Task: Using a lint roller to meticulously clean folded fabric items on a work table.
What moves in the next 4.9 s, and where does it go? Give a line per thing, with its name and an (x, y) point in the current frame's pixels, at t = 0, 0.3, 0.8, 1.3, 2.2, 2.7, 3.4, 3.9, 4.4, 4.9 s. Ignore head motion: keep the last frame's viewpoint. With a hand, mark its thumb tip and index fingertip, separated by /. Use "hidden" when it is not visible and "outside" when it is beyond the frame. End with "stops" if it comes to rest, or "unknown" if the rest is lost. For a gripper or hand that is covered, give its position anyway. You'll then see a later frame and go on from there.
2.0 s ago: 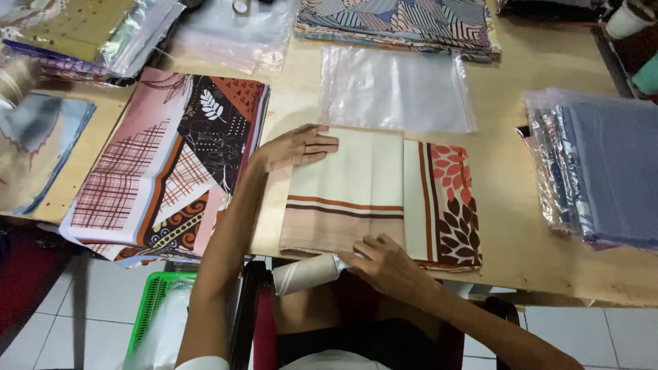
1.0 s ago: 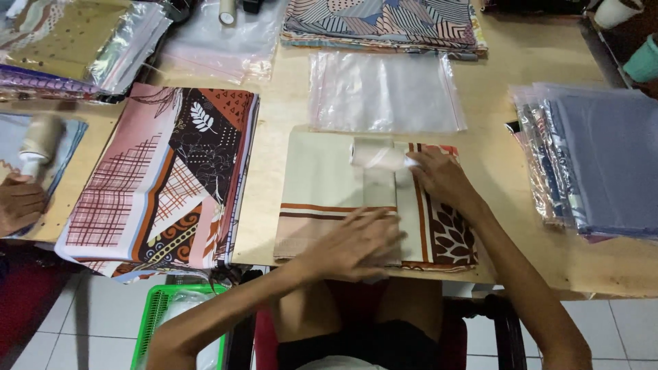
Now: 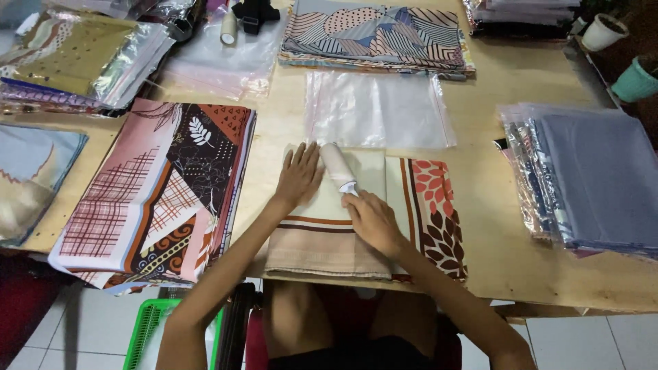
white-handled lint roller: (337, 164) (368, 160) (385, 183) (373, 152) (370, 158) (363, 170) (291, 195) (292, 142) (288, 162) (310, 134)
left hand: (324, 168)/(321, 148) (328, 170)/(322, 149) (380, 255)/(389, 223) (394, 289)/(410, 253) (396, 290)/(410, 252) (396, 289)/(411, 252) (339, 260)/(350, 234) (334, 263)/(345, 236) (335, 263)/(347, 235) (302, 166)/(308, 161)
right hand: (351, 205)/(343, 208) (371, 201)/(366, 205) (421, 207)/(421, 190) (403, 164)/(397, 153) (400, 173)/(395, 162) (395, 179)/(390, 169) (330, 200)/(319, 188) (324, 155)/(321, 147) (322, 170)/(315, 161) (343, 161)/(336, 151)

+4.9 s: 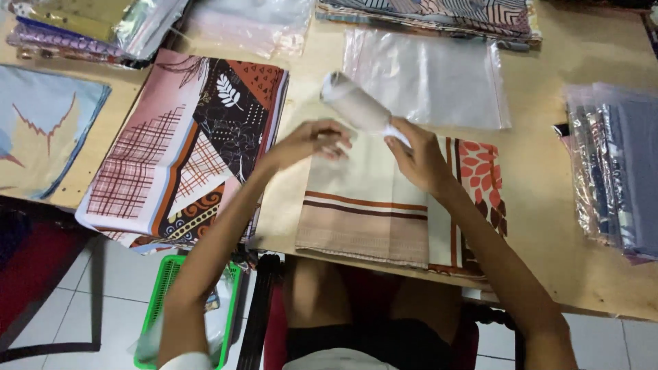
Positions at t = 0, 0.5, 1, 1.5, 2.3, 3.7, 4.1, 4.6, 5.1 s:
white-handled lint roller: (356, 102) (324, 209) (438, 210) (450, 177) (462, 147) (445, 205) (524, 216) (494, 241) (453, 250)
left hand: (342, 138)/(348, 133) (338, 128)/(347, 114) (348, 142)/(355, 120) (449, 286)/(467, 253) (431, 165)/(437, 131) (429, 165)/(427, 138) stops
right hand: (390, 136)/(382, 124) (362, 223)/(355, 210) (480, 238)/(480, 231) (490, 191)/(486, 184) (467, 198)/(457, 192) (444, 261)/(432, 250) (505, 262)/(494, 254) (482, 295)/(472, 280) (449, 312)/(441, 297)

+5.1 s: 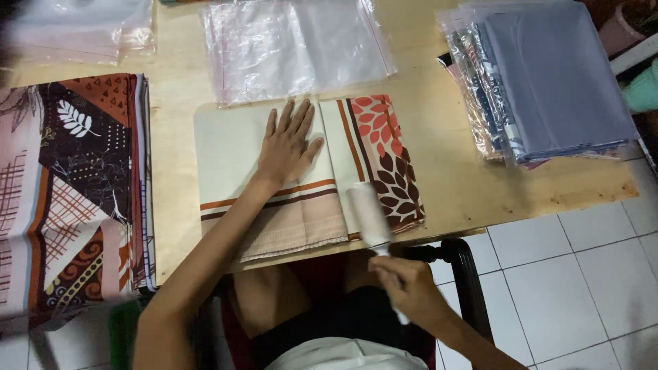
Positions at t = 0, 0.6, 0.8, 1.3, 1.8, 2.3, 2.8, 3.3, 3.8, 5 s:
white-handled lint roller: (368, 214) (398, 155) (381, 138) (376, 93) (349, 99) (363, 123) (376, 227) (396, 162) (382, 91) (400, 131)
left hand: (321, 138)/(312, 106) (412, 255)/(428, 207) (420, 257)/(430, 210) (422, 254)/(436, 207) (378, 248)/(392, 207) (322, 142)/(334, 124) (323, 141)/(337, 121) (412, 252)/(429, 211) (413, 247)/(430, 209) (388, 155)/(394, 128)
right hand: (378, 274)/(368, 263) (439, 175)/(436, 157) (420, 145)/(416, 134) (410, 107)/(409, 99) (386, 105)/(379, 95) (398, 133)/(394, 122) (417, 222)/(404, 208) (434, 171)/(429, 157) (416, 103)/(414, 92) (431, 142)/(425, 129)

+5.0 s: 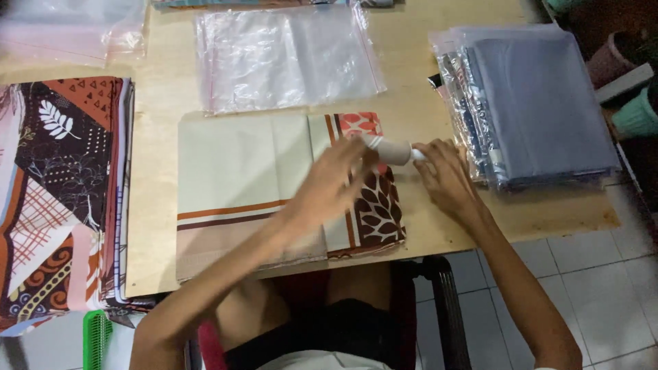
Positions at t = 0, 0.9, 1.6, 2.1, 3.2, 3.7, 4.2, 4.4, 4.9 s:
white-handled lint roller: (387, 150) (407, 216) (368, 112) (355, 115) (271, 51) (185, 61) (206, 89) (262, 127) (288, 146)
cream fabric with stripes and leaf print: (288, 192) (288, 192) (288, 192) (288, 192) (262, 201) (244, 202) stops
left hand: (371, 176)/(378, 149) (378, 197)/(394, 175) (412, 282)/(428, 241) (405, 252)/(408, 229) (322, 253)/(324, 238) (257, 263)/(255, 251) (252, 264)/(255, 255) (272, 267)/(278, 243) (336, 284)/(350, 243)
right hand: (417, 163)/(412, 150) (452, 227)/(442, 209) (401, 127)/(399, 117) (379, 133)/(380, 118) (312, 102)/(317, 99) (240, 111)/(245, 107) (248, 125)/(258, 126) (306, 150)/(302, 148) (330, 150)/(321, 136)

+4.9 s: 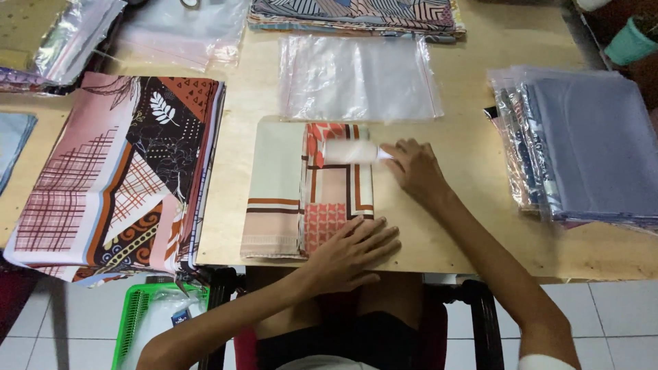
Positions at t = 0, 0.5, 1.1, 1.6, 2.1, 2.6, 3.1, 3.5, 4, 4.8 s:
white-handled lint roller: (350, 152) (357, 161) (342, 146) (329, 116) (358, 195) (371, 239) (350, 138) (357, 123) (353, 218) (354, 253)
left hand: (384, 280)/(402, 243) (374, 272)/(385, 232) (358, 253)/(370, 214) (353, 245)/(361, 211) (352, 161)/(360, 144) (353, 172)/(364, 150) (377, 271)/(397, 237) (376, 240)/(385, 234) (352, 160)/(368, 146) (351, 159)/(368, 142)
right hand: (388, 160)/(380, 147) (390, 172)/(386, 163) (374, 163)/(371, 152) (357, 132)/(359, 124) (394, 206)/(395, 194) (417, 248)/(412, 232) (381, 147)/(379, 133) (386, 138)/(385, 130) (390, 229)/(392, 217) (393, 260)/(389, 244)

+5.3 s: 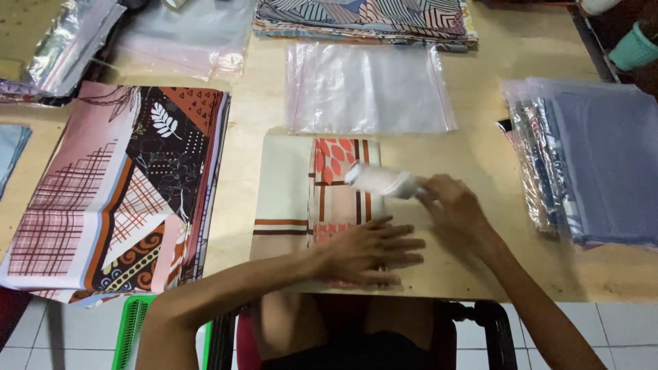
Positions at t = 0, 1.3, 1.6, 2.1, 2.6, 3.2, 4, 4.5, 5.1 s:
white-handled lint roller: (381, 181) (349, 181) (334, 152) (357, 143) (331, 255) (382, 219) (384, 118) (374, 242) (378, 203)
left hand: (397, 287)/(426, 258) (393, 295)/(422, 251) (384, 299)/(409, 262) (347, 183)/(358, 176) (341, 164)/(351, 150) (393, 310)/(414, 270) (384, 288)/(410, 255) (376, 181)/(392, 166) (401, 319)/(417, 276)
right hand: (420, 194)/(408, 195) (390, 182)/(378, 174) (369, 162)/(364, 144) (393, 168)/(392, 155) (370, 263)/(372, 255) (425, 232)/(416, 217) (410, 143)/(407, 134) (409, 251)/(416, 243) (417, 218)/(414, 209)

